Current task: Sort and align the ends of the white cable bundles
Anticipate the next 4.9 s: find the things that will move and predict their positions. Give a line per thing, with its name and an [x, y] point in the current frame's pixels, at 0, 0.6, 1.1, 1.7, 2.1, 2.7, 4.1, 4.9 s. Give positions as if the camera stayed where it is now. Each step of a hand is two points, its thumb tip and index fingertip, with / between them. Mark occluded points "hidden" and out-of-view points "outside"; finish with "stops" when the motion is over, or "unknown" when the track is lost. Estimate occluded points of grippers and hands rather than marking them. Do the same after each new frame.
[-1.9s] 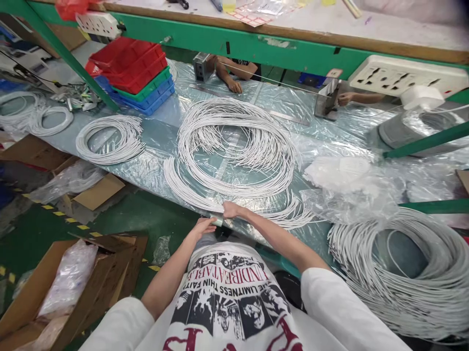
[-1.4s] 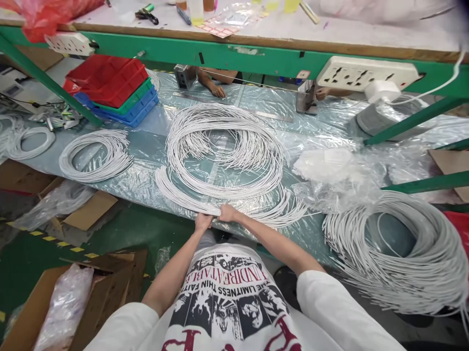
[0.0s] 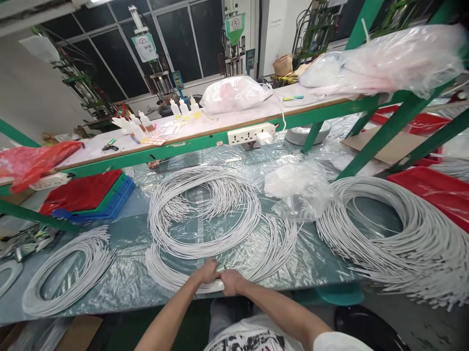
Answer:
white cable bundle: [216, 286] [216, 281] [219, 271] [220, 270] [220, 270] [224, 279] [224, 279] [221, 278]
small roll of clear tape: [219, 268] [224, 289] [225, 290] hidden hidden hidden hidden [225, 280]
left hand: [220, 274]/[220, 267] [220, 296]/[223, 285] [222, 298]/[224, 282] [220, 270]/[223, 274] [222, 269]/[226, 271] [228, 269]/[224, 267] unknown
right hand: [224, 292]/[220, 280] [224, 292]/[225, 284] [223, 281]/[228, 278] [226, 280]/[230, 276] [224, 277]/[227, 270] [227, 283]/[230, 275] stops

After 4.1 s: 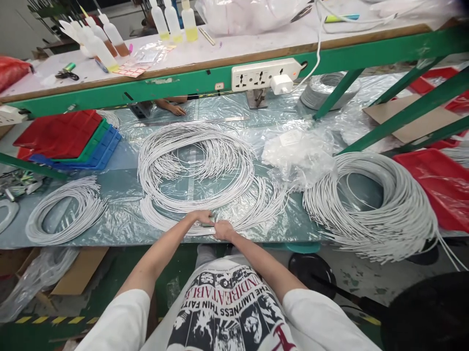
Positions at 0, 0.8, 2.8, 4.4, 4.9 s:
white cable bundle: [210, 230] [207, 229] hidden [209, 233] [236, 226]
small roll of clear tape: hidden [210, 232] hidden [210, 222] [211, 230]

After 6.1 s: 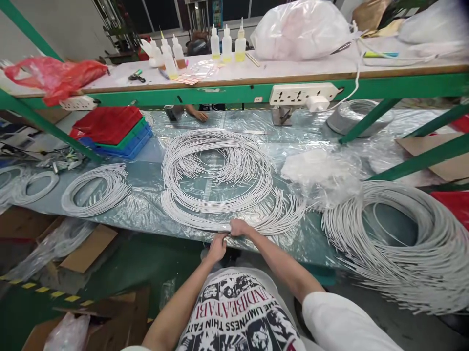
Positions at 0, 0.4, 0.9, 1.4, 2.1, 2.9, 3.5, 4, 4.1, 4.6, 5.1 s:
small roll of clear tape: hidden hidden [225, 224] [227, 222] [226, 221] [228, 223] [228, 223] [228, 225] [229, 228] [230, 237] [228, 241]
left hand: [225, 239]/[229, 235] [230, 227]/[228, 231] [224, 223]/[222, 222] [227, 226]/[227, 222] [230, 222]/[221, 222] [227, 224]/[227, 221] [227, 226]/[229, 219] [228, 228]/[228, 223] [227, 230]/[228, 225] [225, 242]/[227, 235] [224, 245]/[228, 236]

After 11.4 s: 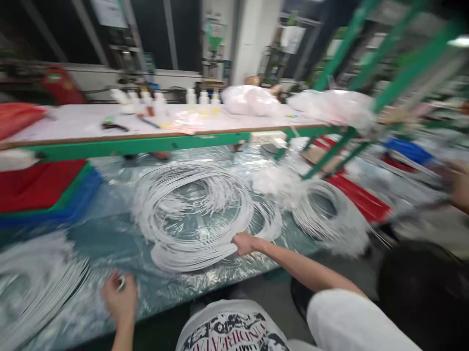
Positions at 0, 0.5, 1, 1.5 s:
white cable bundle: [229, 250] [254, 211] [237, 255] outside
left hand: [131, 271]/[122, 269] [195, 319]/[197, 311] [262, 294]/[257, 286] unknown
right hand: [238, 255]/[235, 250] [249, 227]/[265, 224] unknown

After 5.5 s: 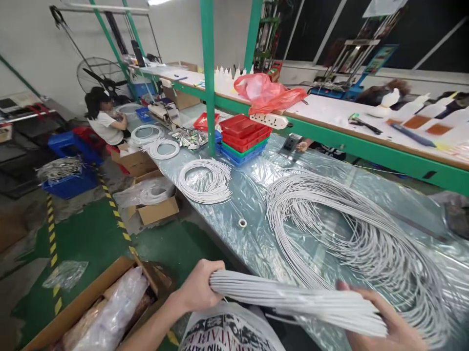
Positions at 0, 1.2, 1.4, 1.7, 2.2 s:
white cable bundle: [300, 299] [116, 112] [165, 136] [183, 146] [185, 166]
right hand: [325, 278]/[337, 287] [155, 197]/[158, 195] [179, 192]/[181, 193] [192, 191]/[194, 192] [193, 192]/[196, 191]

